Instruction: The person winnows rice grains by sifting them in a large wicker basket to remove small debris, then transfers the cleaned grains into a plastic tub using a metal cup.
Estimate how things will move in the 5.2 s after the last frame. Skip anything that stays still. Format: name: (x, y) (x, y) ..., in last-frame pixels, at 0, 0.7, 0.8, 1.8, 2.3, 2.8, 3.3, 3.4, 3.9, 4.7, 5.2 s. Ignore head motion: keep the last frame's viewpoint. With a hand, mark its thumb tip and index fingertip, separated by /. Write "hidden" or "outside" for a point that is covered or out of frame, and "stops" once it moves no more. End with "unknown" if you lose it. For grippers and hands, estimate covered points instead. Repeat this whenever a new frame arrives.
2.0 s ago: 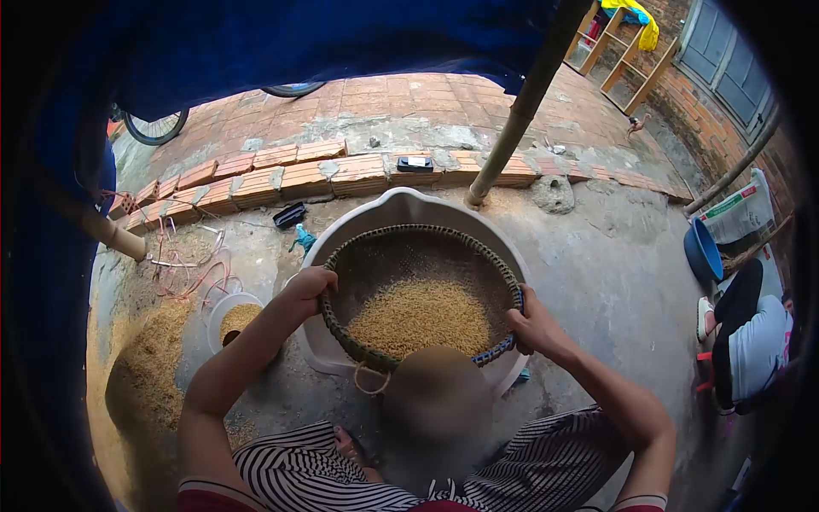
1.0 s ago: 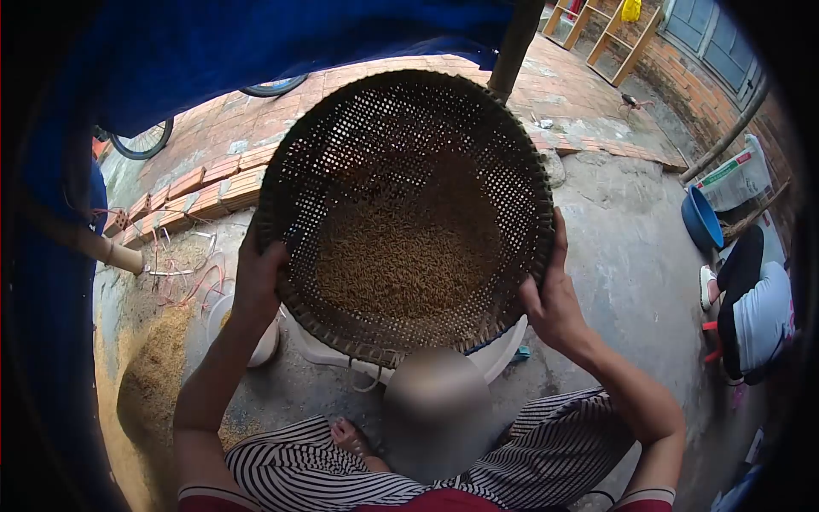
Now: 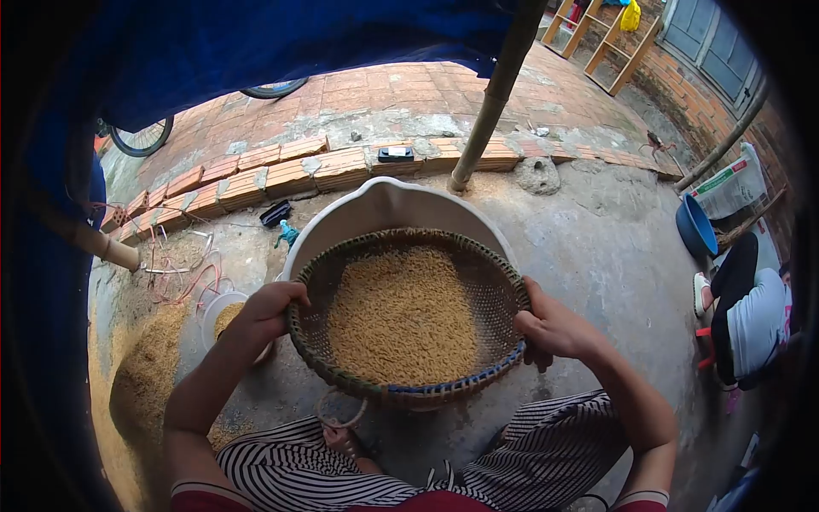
round wicker sifting basket: (409, 316) (408, 271) (381, 274) (395, 273) (372, 258) (378, 209) (404, 279) (397, 256) (398, 278) (397, 274) (394, 220)
left hand: (304, 297)/(303, 292) (320, 262)/(325, 242) (295, 256)/(305, 240) (320, 255)/(319, 226) (288, 241)/(295, 227) (269, 229)/(270, 195) (320, 269)/(326, 254) (304, 250)/(310, 230) (313, 266)/(318, 254) (314, 265)/(320, 253) (300, 221)/(304, 195)
right hand: (527, 318)/(527, 279) (490, 289)/(500, 278) (477, 297)/(485, 290) (473, 304)/(482, 306) (464, 282)/(467, 294) (491, 256)/(501, 247) (493, 298)/(498, 304) (497, 287)/(502, 287) (490, 294)/(495, 305) (483, 289)/(488, 294) (489, 258)/(501, 247)

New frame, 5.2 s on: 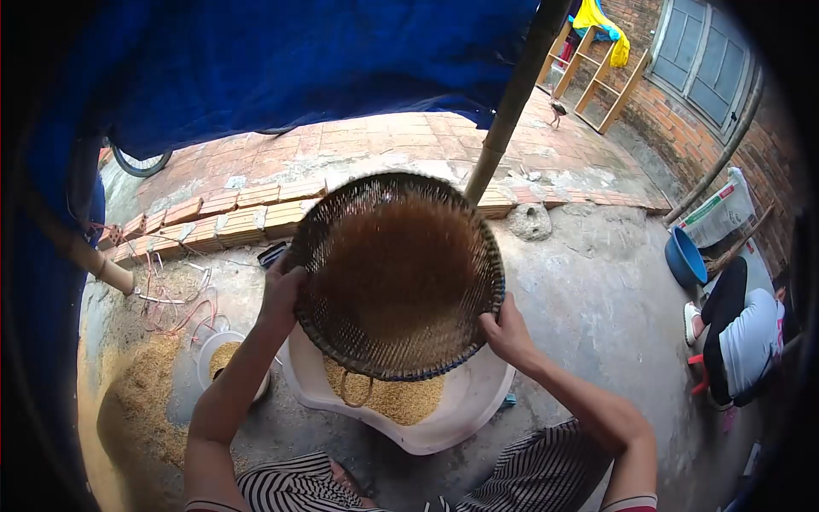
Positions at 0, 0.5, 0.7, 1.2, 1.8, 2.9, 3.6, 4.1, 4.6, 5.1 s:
round wicker sifting basket: (397, 276) (392, 243) (400, 277) (395, 247) (396, 315) (404, 273) (395, 258) (394, 247) (400, 317) (397, 293)
left hand: (306, 274)/(309, 248) (277, 283)/(269, 230) (310, 272)/(313, 249) (275, 277)/(272, 232) (304, 310)/(309, 284) (314, 264)/(314, 243) (306, 259)/(302, 231) (288, 286)/(275, 237) (321, 312)/(325, 293) (318, 286)/(322, 269)
right hand: (486, 313)/(498, 301) (502, 309)/(513, 290) (492, 312)/(501, 299) (508, 317)/(523, 292) (496, 338)/(499, 332) (489, 306)/(497, 299) (484, 300)/(493, 290) (494, 304)/(503, 290) (484, 345)/(486, 343) (486, 314)/(490, 309)

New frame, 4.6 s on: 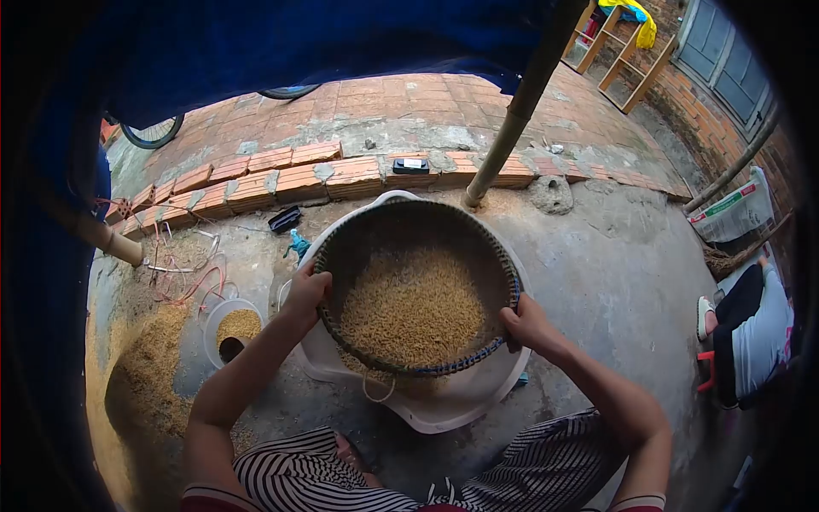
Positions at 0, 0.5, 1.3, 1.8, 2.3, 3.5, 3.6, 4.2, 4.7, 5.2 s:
round wicker sifting basket: (416, 287) (413, 260) (417, 301) (414, 236) (417, 244) (421, 315) (431, 290) (405, 308) (403, 248) (411, 276)
left hand: (331, 279)/(336, 259) (328, 251)/(333, 233) (332, 289)/(337, 273) (313, 241)/(310, 208) (310, 263)/(302, 223) (327, 298)/(332, 285) (337, 284)/(342, 258) (319, 284)/(327, 276) (296, 270)/(285, 229) (324, 269)/(329, 253)
right hand: (503, 320)/(505, 319) (507, 288)/(511, 283) (504, 317)/(505, 319) (512, 284)/(520, 269) (512, 310)/(522, 298) (527, 346)/(543, 306) (527, 318)/(537, 287) (500, 333)/(502, 351) (502, 318)/(515, 302) (500, 295)/(504, 296)

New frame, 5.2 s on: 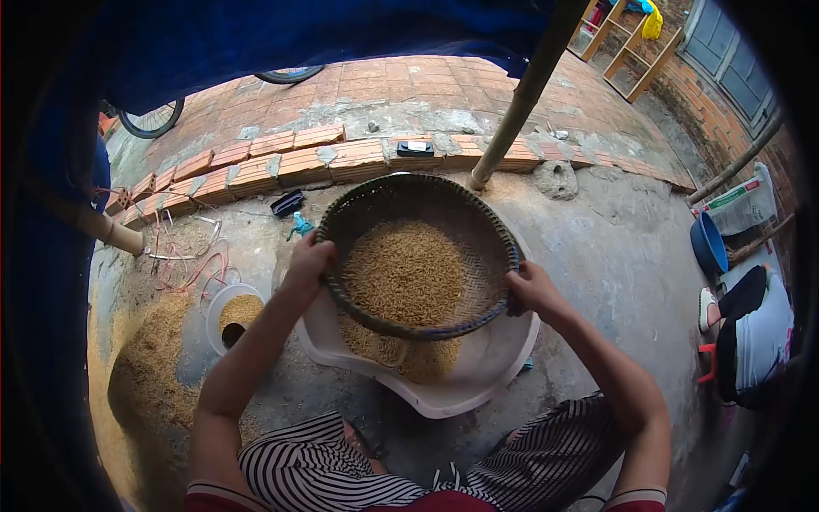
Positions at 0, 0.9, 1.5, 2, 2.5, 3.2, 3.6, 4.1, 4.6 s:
round wicker sifting basket: (418, 257) (411, 170) (411, 214) (418, 272) (419, 268) (410, 247) (409, 209) (413, 283) (420, 234)
left hand: (329, 251)/(334, 234) (274, 218)/(260, 168) (279, 242)/(267, 191) (321, 260)/(328, 238) (326, 252)/(333, 236) (317, 232)/(323, 212) (274, 240)/(262, 180) (318, 269)/(325, 254) (321, 218)/(326, 195)
right hand: (508, 277)/(512, 279) (526, 255)/(546, 230) (536, 280)/(552, 258) (513, 301)/(516, 300) (507, 292)/(512, 294) (508, 269)/(512, 265) (536, 283)/(551, 257) (506, 308)/(506, 313) (511, 273)/(517, 263)

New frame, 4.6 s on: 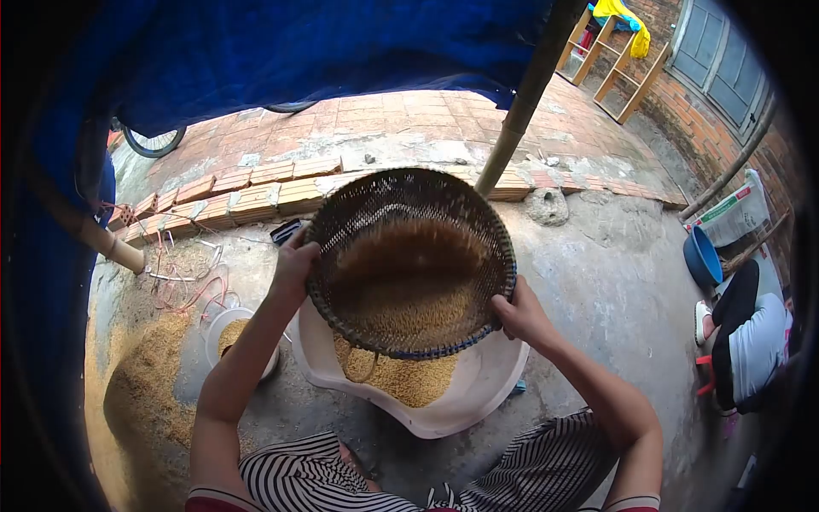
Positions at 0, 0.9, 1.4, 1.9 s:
round wicker sifting basket: (411, 264) (402, 300) (407, 273) (415, 206)
left hand: (319, 248)/(323, 226) (312, 285)/(318, 266) (315, 262)/(319, 239) (288, 246)/(276, 191)
right hand: (497, 299)/(504, 289) (492, 323)/(491, 322) (500, 304)/(501, 294) (521, 286)/(532, 264)

